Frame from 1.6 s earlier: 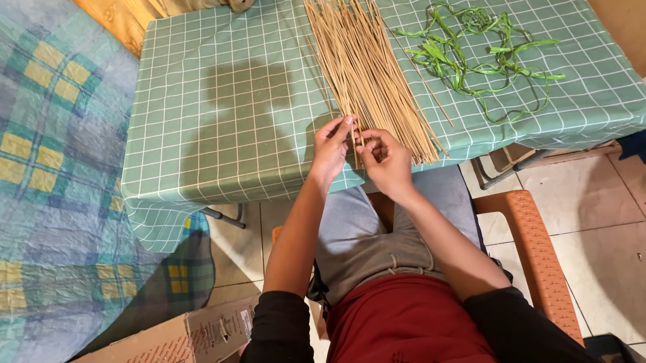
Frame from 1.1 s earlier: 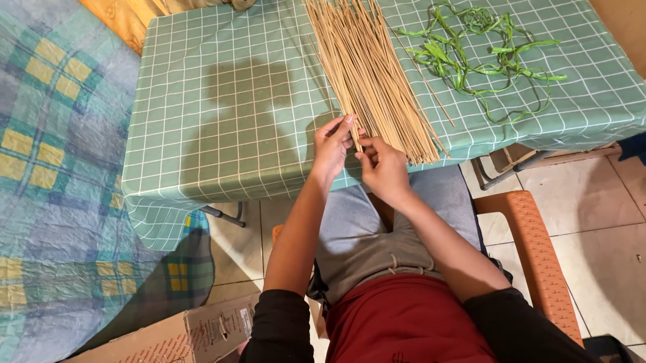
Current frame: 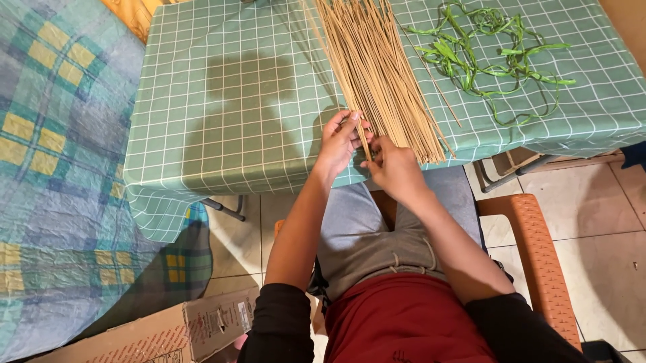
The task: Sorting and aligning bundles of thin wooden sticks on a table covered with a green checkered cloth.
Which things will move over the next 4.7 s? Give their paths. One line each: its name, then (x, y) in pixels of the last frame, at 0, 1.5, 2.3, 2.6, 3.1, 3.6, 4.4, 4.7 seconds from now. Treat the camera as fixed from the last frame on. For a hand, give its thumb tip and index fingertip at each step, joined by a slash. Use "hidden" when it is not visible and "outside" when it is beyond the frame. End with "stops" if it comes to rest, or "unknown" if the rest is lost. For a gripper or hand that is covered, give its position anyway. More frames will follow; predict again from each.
small bunch of thin wooden sticks: (346, 77) (335, 78) (345, 77) (347, 80) (347, 79) (354, 69) (336, 80) (328, 81)
left hand: (356, 114)/(359, 114) (337, 112)/(338, 98) (323, 104)/(341, 95) (323, 104)/(342, 94) (334, 102)/(342, 91) (361, 116)/(347, 93) (345, 110)/(350, 107) (318, 107)/(345, 127)
right hand: (364, 167)/(371, 152) (367, 138)/(369, 154) (394, 129)/(395, 127) (416, 120)/(414, 116) (361, 150)/(365, 134) (353, 148)/(358, 134) (354, 173)/(365, 168) (361, 184)/(368, 177)

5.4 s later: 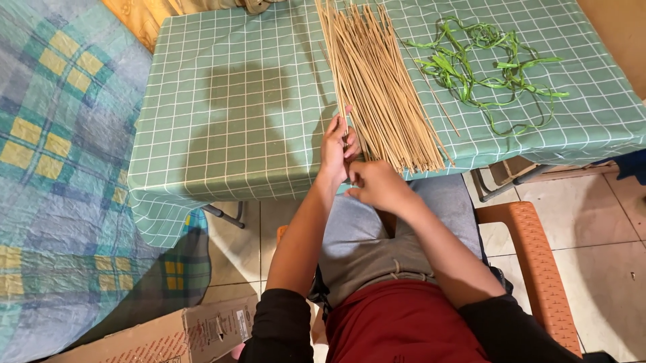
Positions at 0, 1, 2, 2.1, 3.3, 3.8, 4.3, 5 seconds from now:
small bunch of thin wooden sticks: (337, 87) (347, 91) (343, 84) (343, 83) (341, 87) (348, 90) stops
left hand: (341, 117)/(349, 107) (342, 111)/(358, 118) (344, 117)/(346, 104) (344, 116)/(345, 102) (340, 116)/(343, 103) (340, 114)/(348, 105) (341, 115)/(351, 108) (354, 118)/(350, 110)
right hand: (350, 189)/(356, 181) (418, 132)/(419, 132) (356, 166)/(360, 164) (354, 168)/(358, 164) (356, 179)/(367, 174) (406, 145)/(414, 139) (421, 131)/(422, 132) (362, 155)/(363, 146)

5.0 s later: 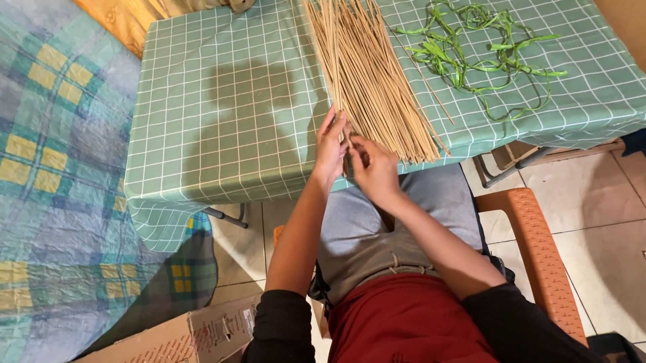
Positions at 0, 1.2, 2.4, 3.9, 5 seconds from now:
left hand: (342, 113)/(338, 104) (332, 116)/(334, 101) (327, 111)/(339, 98) (325, 111)/(337, 98) (341, 112)/(339, 100)
right hand: (351, 151)/(351, 142) (347, 185)/(349, 151) (400, 131)/(404, 134) (409, 122)/(408, 109) (346, 164)/(348, 145)

